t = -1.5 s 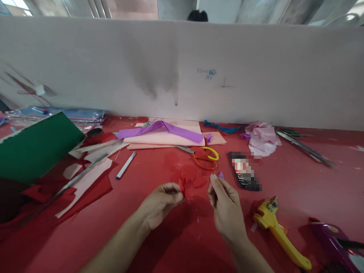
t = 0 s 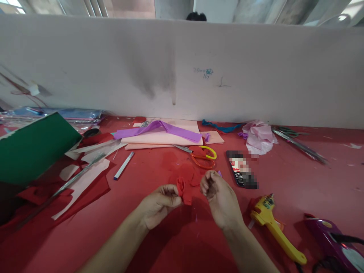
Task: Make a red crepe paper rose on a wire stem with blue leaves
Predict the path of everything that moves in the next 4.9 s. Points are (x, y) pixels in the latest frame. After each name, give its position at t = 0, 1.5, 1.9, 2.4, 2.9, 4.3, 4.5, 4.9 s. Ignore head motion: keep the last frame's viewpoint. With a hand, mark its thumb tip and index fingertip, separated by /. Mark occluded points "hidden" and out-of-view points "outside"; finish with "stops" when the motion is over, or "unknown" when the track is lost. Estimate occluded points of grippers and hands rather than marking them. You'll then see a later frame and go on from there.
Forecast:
red crepe paper rose on wire: (184, 190) (182, 186) (178, 182) (178, 185) (177, 183) (172, 197) stops
left hand: (181, 202)/(182, 196) (179, 195)/(177, 192) (177, 192)/(175, 188) (179, 194)/(179, 189) (179, 200)/(180, 190) (170, 201)/(171, 198) (171, 202)/(173, 202) (172, 206)/(173, 203)
right hand: (210, 172)/(209, 180) (199, 176)/(201, 188) (195, 182)/(189, 185) (177, 199)/(180, 192) (182, 195)/(181, 195) (177, 206)/(174, 210) (177, 207)/(177, 211) (178, 205)/(177, 210)

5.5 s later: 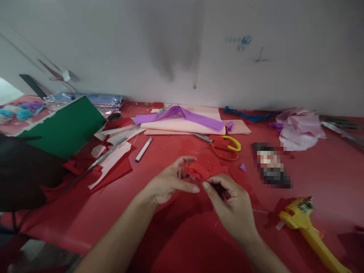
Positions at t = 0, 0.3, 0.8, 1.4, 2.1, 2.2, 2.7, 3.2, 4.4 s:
red crepe paper rose on wire: (197, 174) (202, 169) (207, 173) (207, 173) (207, 175) (207, 176) (206, 176) (204, 176) (202, 173)
left hand: (200, 191)/(200, 164) (206, 182)/(202, 176) (205, 180)/(202, 181) (206, 181)/(200, 177) (206, 185)/(201, 179) (207, 187)/(201, 180) (206, 187)/(199, 180) (205, 185)/(198, 178) (204, 184)/(201, 182)
right hand: (206, 183)/(206, 187) (208, 182)/(206, 184) (218, 175)/(215, 178) (214, 179)/(215, 177) (213, 180)/(215, 180) (212, 181)/(213, 181) (209, 182)/(210, 180) (208, 184)/(207, 183) (203, 182)/(203, 181)

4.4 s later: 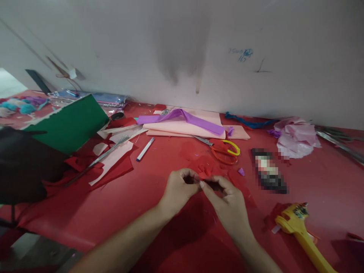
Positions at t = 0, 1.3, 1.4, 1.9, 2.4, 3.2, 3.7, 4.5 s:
red crepe paper rose on wire: (202, 175) (200, 177) (200, 177) (198, 177) (199, 177) (207, 178) (219, 183) (216, 183)
left hand: (204, 186)/(201, 183) (192, 172)/(196, 162) (194, 174)/(195, 174) (192, 169)/(191, 173) (194, 174)/(195, 176) (206, 181)/(205, 183) (218, 186)/(214, 191) (208, 182)/(207, 188)
right hand: (203, 184)/(204, 182) (202, 190)/(202, 194) (203, 188)/(202, 192) (202, 189)/(202, 194) (202, 187)/(202, 193) (219, 178)/(216, 181) (227, 182)/(227, 186) (223, 176)/(220, 179)

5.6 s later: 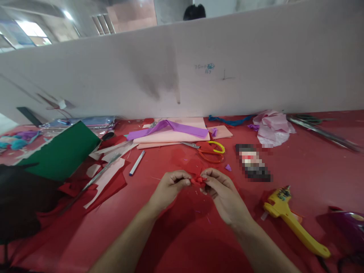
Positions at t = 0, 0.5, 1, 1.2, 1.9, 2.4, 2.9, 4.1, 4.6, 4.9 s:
red crepe paper rose on wire: (198, 180) (195, 174) (195, 175) (194, 175) (200, 185) (196, 177) (205, 169) (189, 171) (185, 171) (186, 172)
left hand: (192, 181)/(191, 185) (188, 176)/(190, 177) (187, 176)/(189, 176) (187, 176)/(188, 178) (193, 182)/(193, 185) (191, 178)/(191, 180) (204, 180)/(199, 176) (189, 178)/(191, 182) stops
right hand: (204, 175)/(203, 177) (196, 181)/(197, 182) (202, 177)/(202, 182) (203, 179)/(205, 182) (204, 177)/(204, 180) (205, 172)/(205, 176) (201, 181)/(204, 179) (186, 184)/(188, 186) (186, 183)/(188, 183) (185, 184)/(188, 186)

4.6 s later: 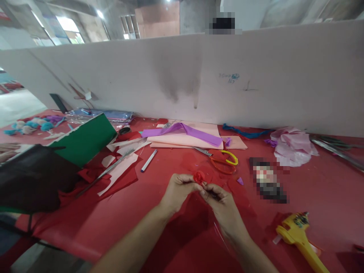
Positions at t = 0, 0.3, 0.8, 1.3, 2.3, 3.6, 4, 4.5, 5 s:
red crepe paper rose on wire: (199, 177) (200, 179) (200, 173) (199, 175) (183, 158) (194, 178) (190, 173) stops
scissors with red and yellow handles: (218, 158) (218, 158) (218, 158) (218, 158) (218, 158) (218, 158) (216, 155) (215, 155) (259, 175)
left hand: (204, 186)/(204, 187) (204, 185)/(205, 190) (203, 184)/(207, 186) (202, 184)/(203, 186) (178, 168)/(180, 171) (190, 178)/(193, 182) (188, 175)/(189, 179) (185, 173)/(187, 175) (185, 173)/(187, 175)
right hand: (200, 190)/(200, 190) (199, 191)/(201, 193) (200, 189)/(201, 190) (198, 191)/(199, 194) (208, 185)/(207, 189) (227, 172)/(222, 168) (227, 165)/(220, 161) (230, 163)/(218, 152) (263, 194)/(259, 166)

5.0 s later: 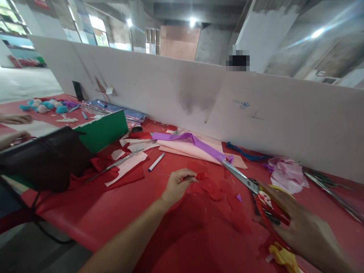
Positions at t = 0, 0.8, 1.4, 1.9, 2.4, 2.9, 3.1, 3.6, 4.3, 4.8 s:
red crepe paper rose on wire: (201, 177) (203, 179) (202, 181) (197, 176) (200, 178) (204, 178) (202, 178) (197, 175) (200, 167) (202, 180)
scissors with red and yellow handles: (260, 192) (262, 216) (266, 217) (232, 177) (212, 166) (216, 170) stops
left hand: (196, 178)/(198, 181) (199, 181)/(200, 182) (198, 181)/(200, 182) (195, 179)/(197, 181) (195, 177)/(198, 180) (197, 178)/(199, 182) (198, 180)/(199, 183) (197, 178)/(197, 179) (209, 182)/(206, 181) (204, 190)/(203, 190)
right hand: (262, 210)/(261, 184) (271, 231)/(258, 209) (277, 238)/(268, 231) (237, 187)/(232, 175) (216, 172)/(212, 163) (207, 181)/(209, 179) (208, 177)/(209, 178) (204, 195)/(205, 196) (206, 197)/(200, 192) (199, 198)/(196, 202)

